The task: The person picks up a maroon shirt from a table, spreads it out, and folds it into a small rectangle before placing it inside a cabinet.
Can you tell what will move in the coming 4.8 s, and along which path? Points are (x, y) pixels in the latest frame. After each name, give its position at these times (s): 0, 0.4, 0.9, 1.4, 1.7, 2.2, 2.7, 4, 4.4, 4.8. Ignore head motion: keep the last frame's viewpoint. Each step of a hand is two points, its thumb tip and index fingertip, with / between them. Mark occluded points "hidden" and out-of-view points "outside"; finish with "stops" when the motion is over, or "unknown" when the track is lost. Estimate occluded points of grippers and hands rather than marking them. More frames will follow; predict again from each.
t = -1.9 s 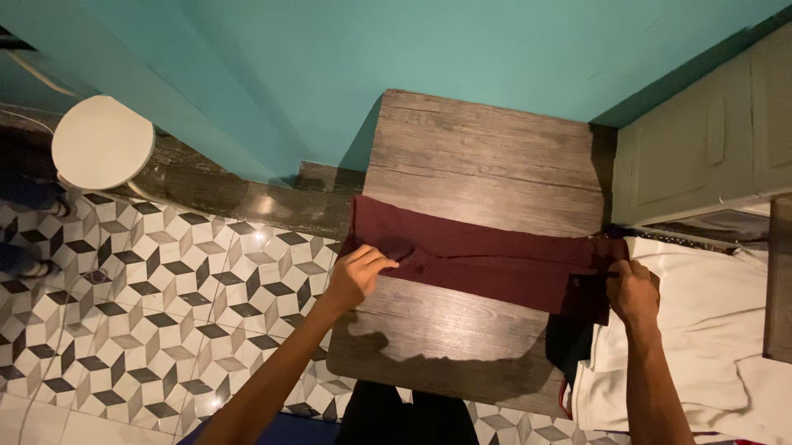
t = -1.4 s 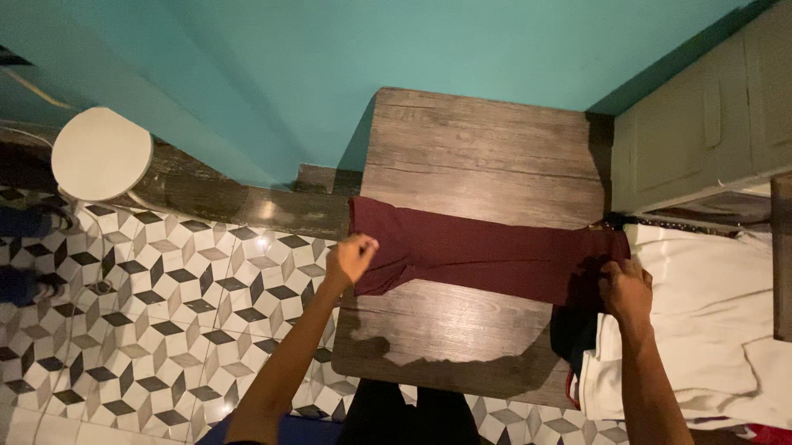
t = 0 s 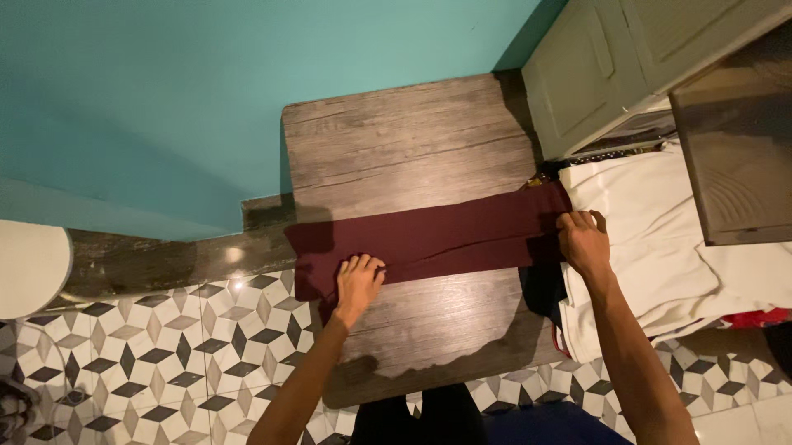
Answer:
maroon shirt: (431, 241) (430, 242) (428, 239) (425, 249) (420, 250) (410, 255) (412, 256) (400, 257) (395, 262) (399, 263)
left hand: (383, 272)/(381, 263) (381, 277)/(378, 269) (371, 240)/(365, 219) (363, 265)/(344, 241) (361, 286)/(336, 269) (374, 303)/(343, 294) (388, 295)/(362, 280) (407, 373)/(391, 352) (401, 388)/(399, 372) (391, 381)/(378, 365)
right hand: (564, 229)/(560, 224) (564, 244)/(562, 230) (551, 210)/(555, 197) (536, 214)/(539, 193) (513, 177)/(521, 164) (451, 182)/(446, 153) (461, 221)/(455, 192) (407, 320)/(407, 301) (400, 308)/(407, 305) (410, 296)/(411, 297)

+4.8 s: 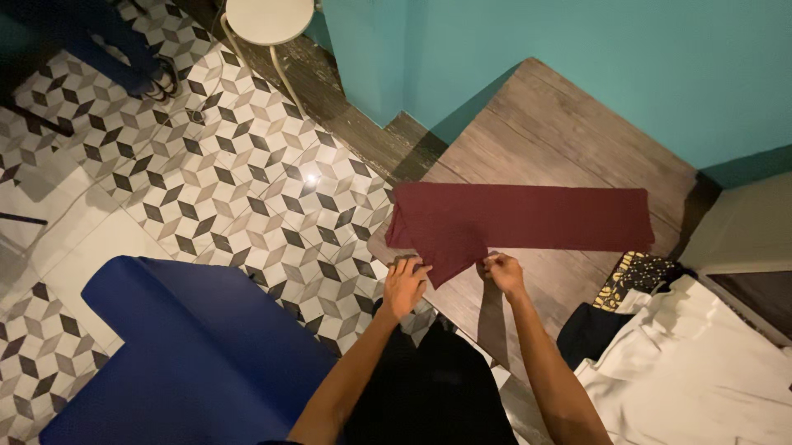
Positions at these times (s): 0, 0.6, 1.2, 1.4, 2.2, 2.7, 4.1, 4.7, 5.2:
maroon shirt: (517, 219) (520, 216) (523, 214) (528, 213) (522, 218) (513, 219) (563, 213) (527, 206) (511, 213)
left hand: (425, 284)/(430, 265) (434, 276)/(433, 272) (431, 240)/(430, 233) (428, 213)/(425, 209) (450, 232)/(449, 213) (464, 251)/(460, 218) (509, 255)/(500, 219) (500, 199)/(497, 193) (465, 206)/(465, 206)
right hand: (487, 256)/(484, 259) (480, 247)/(483, 253) (488, 232)/(476, 230) (483, 222)/(478, 217) (589, 234)/(588, 228) (620, 232)/(643, 235) (694, 191)/(692, 188) (551, 189)/(553, 177) (474, 234)/(475, 211)

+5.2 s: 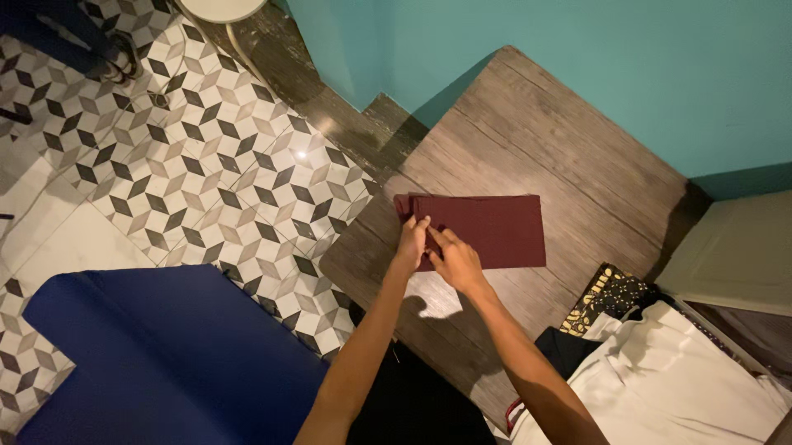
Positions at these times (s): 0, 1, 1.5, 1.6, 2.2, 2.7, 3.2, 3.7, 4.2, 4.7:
maroon shirt: (473, 231) (466, 228) (465, 229) (464, 229) (475, 228) (485, 249) (477, 244) stops
left hand: (428, 217)/(430, 215) (395, 218)/(394, 208) (478, 286)/(466, 251) (473, 281)/(464, 248) (461, 244)/(467, 218) (449, 257)/(455, 229) (411, 266)/(407, 262) (410, 266)/(409, 259) (406, 268)/(404, 265) (423, 259)/(410, 261)
right hand: (430, 255)/(432, 228) (494, 243)/(494, 229) (500, 226)/(502, 204) (503, 226)/(501, 202) (500, 283)/(519, 271) (446, 327)/(465, 317) (457, 311)/(459, 313) (458, 313)/(459, 311) (459, 314)/(458, 316) (468, 310)/(483, 301)

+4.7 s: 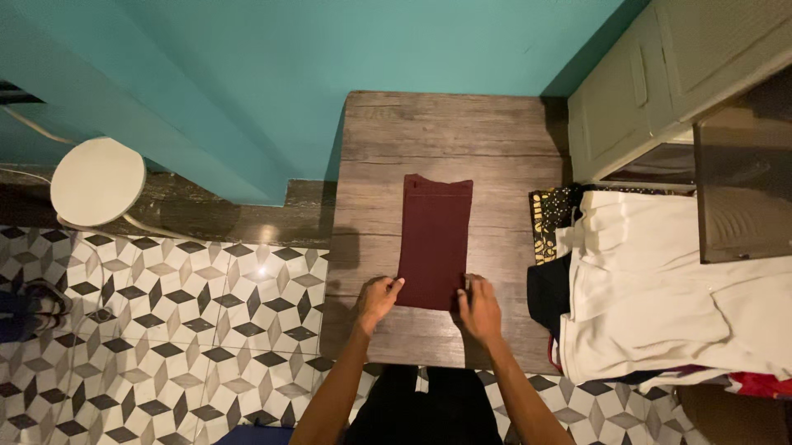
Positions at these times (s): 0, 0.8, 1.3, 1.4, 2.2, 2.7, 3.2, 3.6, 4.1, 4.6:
left hand: (403, 281)/(395, 289) (413, 250)/(397, 249) (401, 237)/(394, 234) (408, 239)/(399, 226) (443, 273)/(434, 249) (439, 280)/(432, 253) (418, 299)/(418, 271) (393, 311)/(396, 283) (383, 283)/(389, 258) (391, 279)/(408, 248)
right hand: (463, 293)/(469, 277) (435, 279)/(442, 248) (442, 250)/(448, 220) (441, 250)/(447, 219) (414, 235)/(403, 212) (427, 255)/(426, 226) (445, 321)/(453, 293) (456, 322)/(466, 295) (467, 293)/(466, 262) (459, 279)/(439, 256)

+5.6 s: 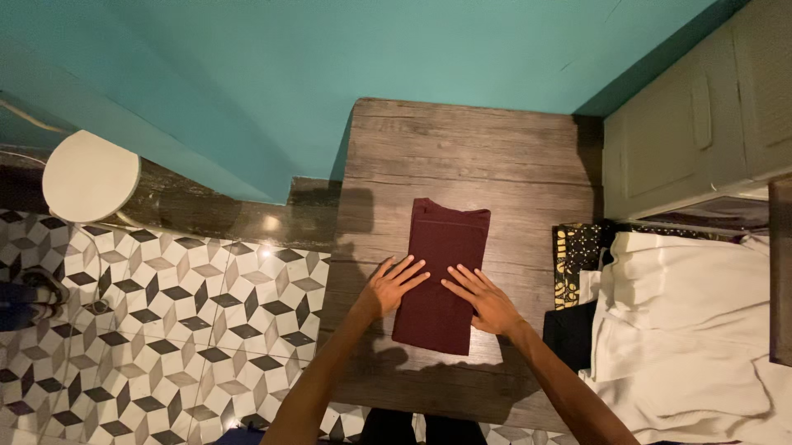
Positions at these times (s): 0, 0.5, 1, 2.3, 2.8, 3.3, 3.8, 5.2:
maroon shirt: (441, 277) (446, 247) (446, 260) (441, 251) stops
left hand: (397, 291)/(429, 274) (419, 258)/(414, 255) (421, 278)/(433, 254) (409, 231)/(402, 237) (405, 228)/(399, 231) (434, 255)/(427, 229) (419, 265)/(408, 238) (438, 267)/(441, 255)
right hand: (473, 316)/(440, 280) (467, 259)/(465, 264) (464, 279)/(458, 265) (474, 227)/(478, 235) (484, 231)/(486, 230) (424, 269)/(432, 243) (459, 263)/(478, 237) (440, 295)/(437, 285)

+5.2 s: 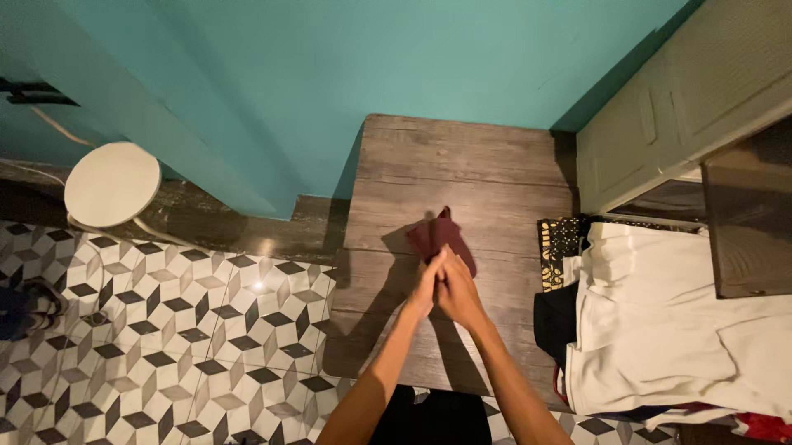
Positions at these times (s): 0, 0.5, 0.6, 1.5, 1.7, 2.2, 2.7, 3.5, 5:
maroon shirt: (442, 244) (460, 260) (460, 269) (446, 298) (435, 304) (431, 310) (430, 309) (428, 304) (434, 310)
left hand: (442, 254)/(444, 247) (429, 251)/(451, 254) (431, 257)/(452, 260) (413, 276)/(407, 265) (403, 279)/(399, 266) (400, 280)/(403, 273) (399, 274)/(393, 272) (418, 323)/(407, 296) (406, 317)/(392, 309)
right hand: (444, 279)/(441, 269) (493, 268)/(509, 244) (498, 272)/(509, 252) (474, 285)/(474, 283) (465, 294)/(467, 289) (464, 279)/(466, 278) (466, 278)/(469, 279) (427, 334)/(437, 305) (448, 330)/(450, 318)

